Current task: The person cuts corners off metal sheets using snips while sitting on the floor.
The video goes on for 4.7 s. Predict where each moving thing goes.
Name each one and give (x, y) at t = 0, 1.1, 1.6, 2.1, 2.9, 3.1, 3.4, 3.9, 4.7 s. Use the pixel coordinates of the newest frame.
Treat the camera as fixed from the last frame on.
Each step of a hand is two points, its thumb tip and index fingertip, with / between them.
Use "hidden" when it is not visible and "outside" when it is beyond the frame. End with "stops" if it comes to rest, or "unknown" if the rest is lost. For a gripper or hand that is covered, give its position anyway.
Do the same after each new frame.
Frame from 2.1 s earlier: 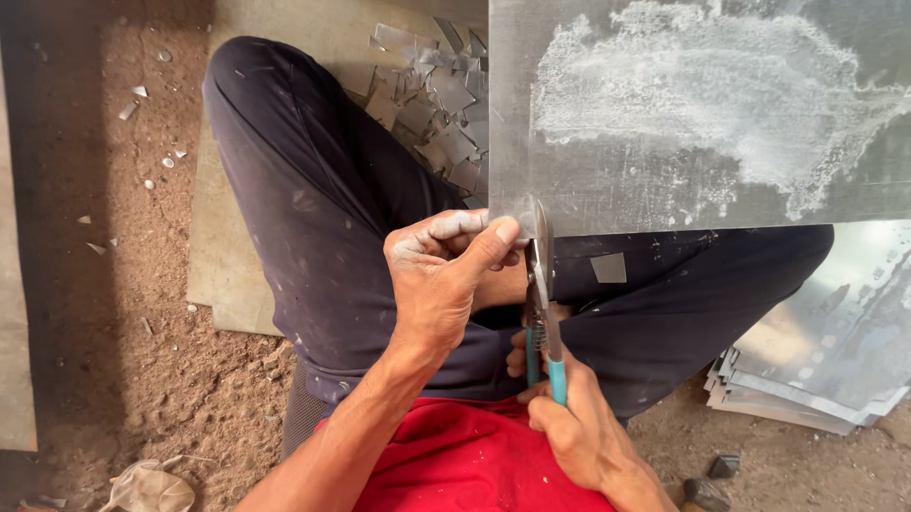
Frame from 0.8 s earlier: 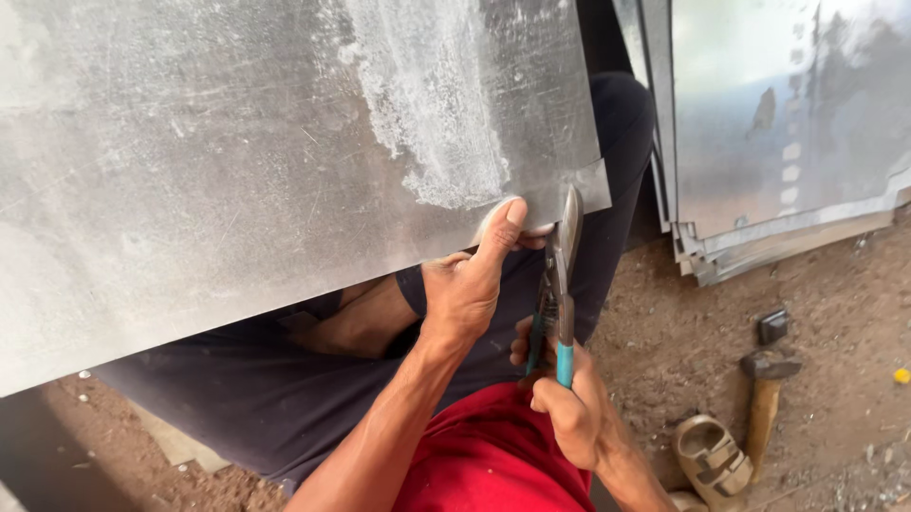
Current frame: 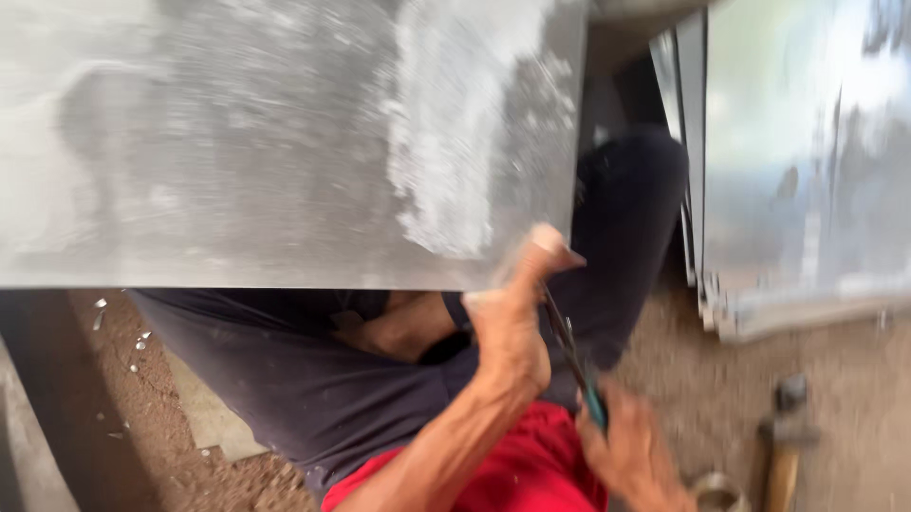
teal-handled tin snips: (572, 356) (559, 403) (559, 403) (367, 419) outside outside outside (2, 439) (524, 291)
metal sheet with a chalky white stain: (299, 142) (805, 107) (783, 169) stops
scratched grey metal sheet: hidden outside outside outside (351, 64) (351, 74) (358, 83) (291, 156) (309, 182)
left hand: (546, 258)/(535, 246) (558, 275)/(559, 258) (44, 153)/outside outside (280, 288)/(290, 272) (273, 289)/(283, 273) (268, 282)/(274, 272) (272, 279)/(315, 286) (505, 256)/(511, 245)
right hand: (585, 410)/(589, 389) (764, 297)/(767, 293) (685, 307)/(690, 310) unknown

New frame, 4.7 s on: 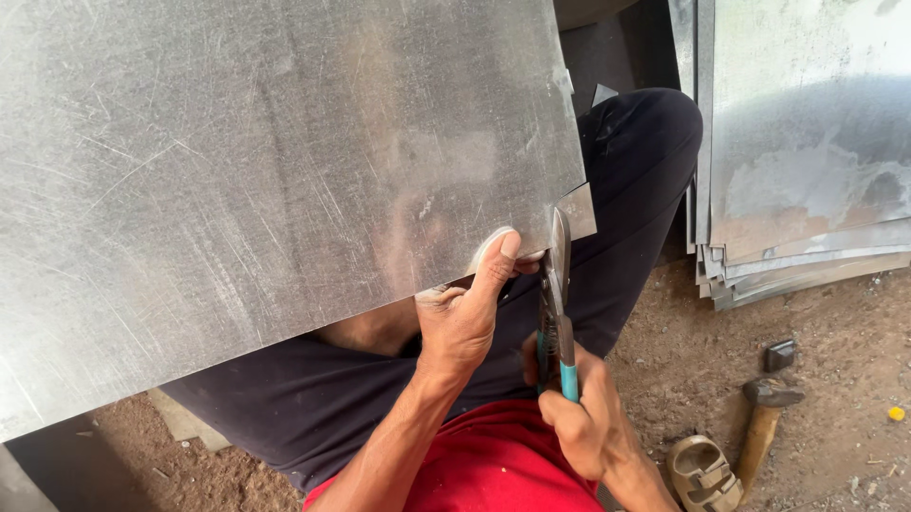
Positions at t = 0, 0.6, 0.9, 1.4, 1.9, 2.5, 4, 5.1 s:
teal-handled tin snips: (557, 306) (541, 388) (459, 434) (306, 492) outside outside (619, 311) outside
scratched grey metal sheet: (285, 164) (231, 153) (173, 157) (482, 35) (463, 42) (464, 70) (272, 130) (371, 51)
left hand: (510, 249)/(515, 235) (545, 229)/(533, 207) (282, 307)/(253, 269) (362, 259)/(379, 260) (352, 272)/(355, 261) (294, 167)/(319, 220) (553, 203)/(553, 191) (262, 270)/(279, 261)
right hand: (551, 400)/(529, 367) (597, 382)/(590, 364) (583, 357)/(578, 341) (576, 409)/(552, 378) (487, 396)/(461, 338) (485, 373)/(488, 372) (615, 359)/(619, 347) (481, 414)/(450, 378)

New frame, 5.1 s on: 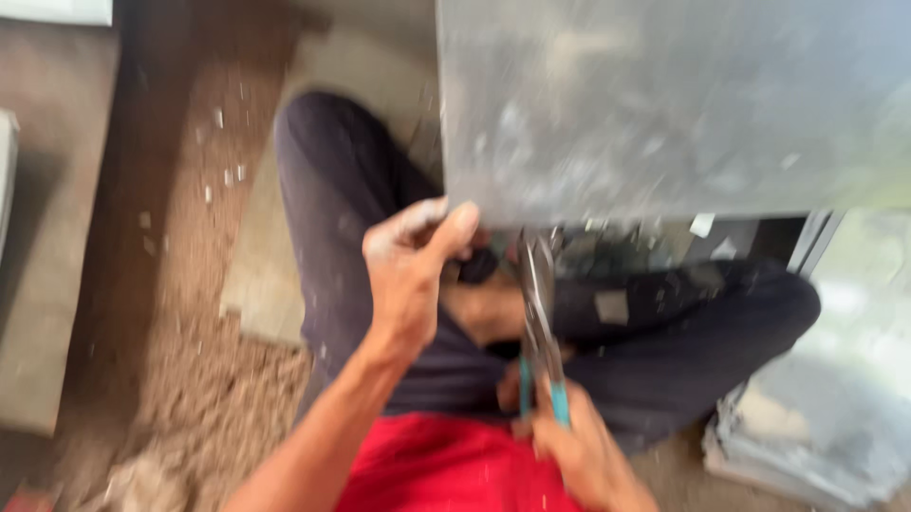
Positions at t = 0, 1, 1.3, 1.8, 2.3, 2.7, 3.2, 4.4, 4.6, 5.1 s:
teal-handled tin snips: (539, 327) (531, 289) (602, 393) (645, 373) (633, 373) (667, 407) (618, 375) (575, 326) (609, 390) (668, 376)
scratched grey metal sheet: (676, 107) (676, 116) (590, 128) (579, 145) (594, 139) (526, 120) (627, 133) (756, 165) (664, 140) (602, 141)
left hand: (476, 214)/(481, 214) (509, 88)/(499, 135) (535, 233)/(528, 270) (686, 298)/(682, 292) (689, 292)/(682, 282) (706, 343)/(680, 318) (388, 168)/(389, 165) (574, 147)/(555, 192) (582, 227)/(574, 261) (713, 308)/(707, 300)
right hand: (543, 428)/(513, 384) (527, 371)/(525, 372) (602, 457)/(572, 422) (614, 446)/(597, 392) (615, 431)/(614, 427) (618, 453)/(611, 439) (600, 442)/(589, 435) (571, 404)/(567, 403) (616, 453)/(593, 412) (634, 440)/(618, 389)

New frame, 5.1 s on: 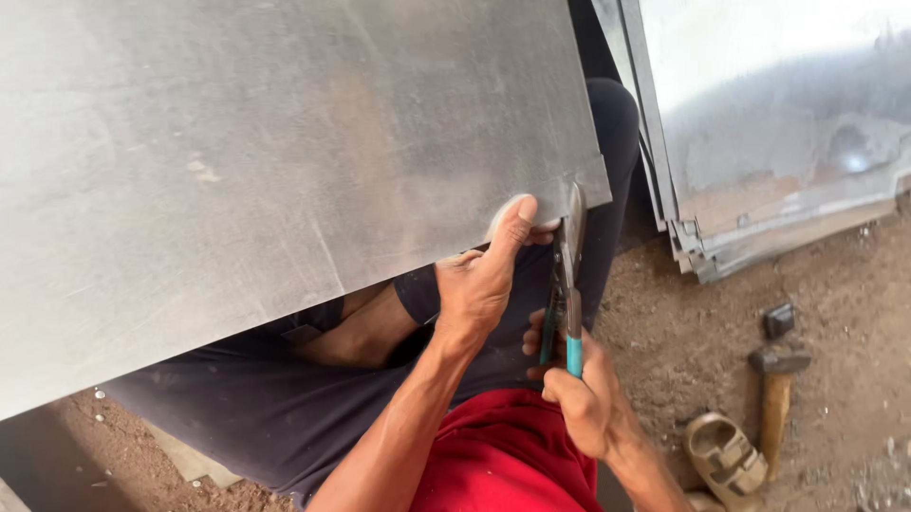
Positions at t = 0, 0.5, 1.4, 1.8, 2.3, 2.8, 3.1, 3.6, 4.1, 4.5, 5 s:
teal-handled tin snips: (567, 284) (581, 281) (508, 375) stops
scratched grey metal sheet: (292, 149) (303, 139) (32, 70) outside (793, 35) hidden hidden hidden hidden hidden hidden
left hand: (527, 212)/(533, 200) (526, 222)/(529, 210) (120, 308)/(126, 307) (428, 155)/(450, 167) (513, 203)/(520, 206) (182, 324)/(200, 303) (64, 483)/(93, 448) (78, 461)/(96, 444) (182, 494)/(190, 485) (250, 471)/(256, 452) (232, 487)/(246, 466)
right hand: (552, 374)/(529, 326) (571, 349)/(571, 342) (467, 222)/(456, 211) (709, 249)/(706, 237) (737, 213)/(749, 204) (635, 134)/(641, 138) (276, 346)/(276, 331) (333, 318)/(346, 305) (294, 412)/(306, 400) (208, 497)/(171, 468) (208, 456)/(205, 431)

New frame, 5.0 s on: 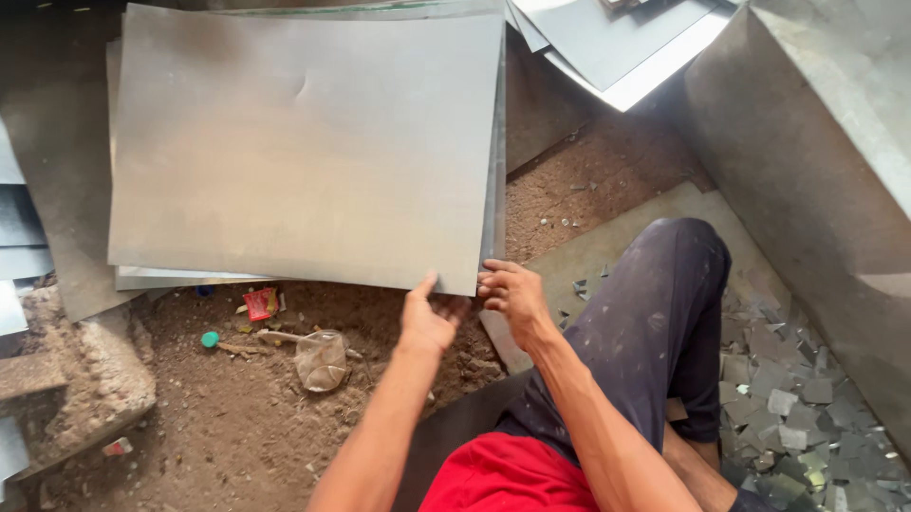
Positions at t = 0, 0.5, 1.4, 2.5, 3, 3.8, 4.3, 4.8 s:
smooth metal sheet with a small dent: (306, 149) (302, 149) (539, 238) outside outside stops
metal sheet with a large pale patch: hidden hidden (226, 192) (226, 192) (226, 192) (303, 191) (379, 198) outside
left hand: (431, 275)/(440, 279) (433, 270)/(434, 280) (391, 343)/(401, 341) outside (495, 302)/(504, 309) (335, 330)/(363, 334) (305, 300)/(326, 294) (812, 430)/(787, 422)
right hand: (492, 276)/(495, 256) (478, 313)/(494, 276) (760, 484)/(758, 437) outside (542, 301)/(556, 271) (474, 329)/(495, 297) (553, 353)/(556, 336) outside

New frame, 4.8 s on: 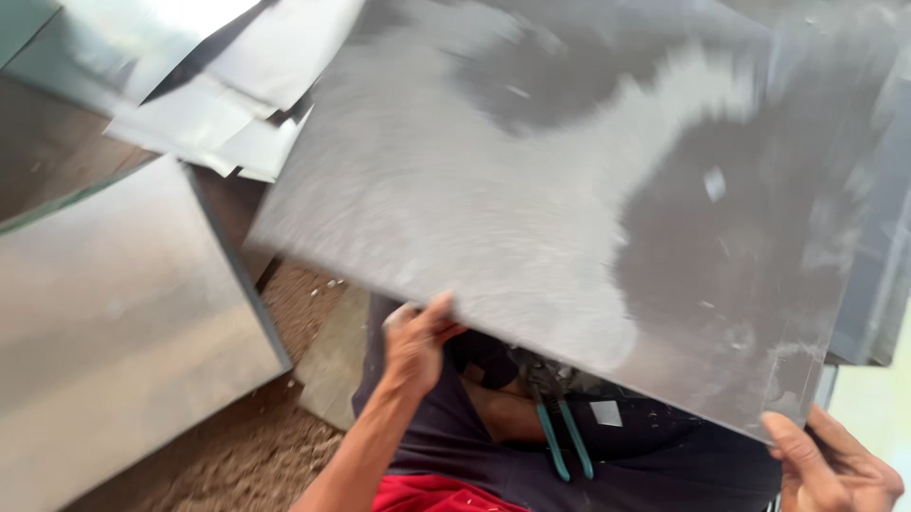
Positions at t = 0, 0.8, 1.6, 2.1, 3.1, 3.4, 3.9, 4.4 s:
metal sheet with a large pale patch: (584, 192) (608, 149) (390, 133) (390, 133) (390, 133) (390, 133) hidden hidden
shiny smudged metal sheet: (114, 327) (114, 327) outside outside (566, 210) (681, 190) (698, 181) (469, 174)
left hand: (444, 297)/(441, 303) (519, 193)/(510, 203) (162, 437)/(173, 435) (189, 476)/(226, 474) (381, 329)/(382, 339) (522, 266)/(523, 285) (548, 212)/(536, 224) (283, 384)/(280, 377)
right hand: (784, 433)/(783, 410) (739, 294)/(735, 297) (261, 385)/(258, 358) (228, 398)/(283, 385) (747, 434)/(764, 407) (858, 434)/(883, 427) (805, 366)/(799, 364) (426, 359)/(411, 331)

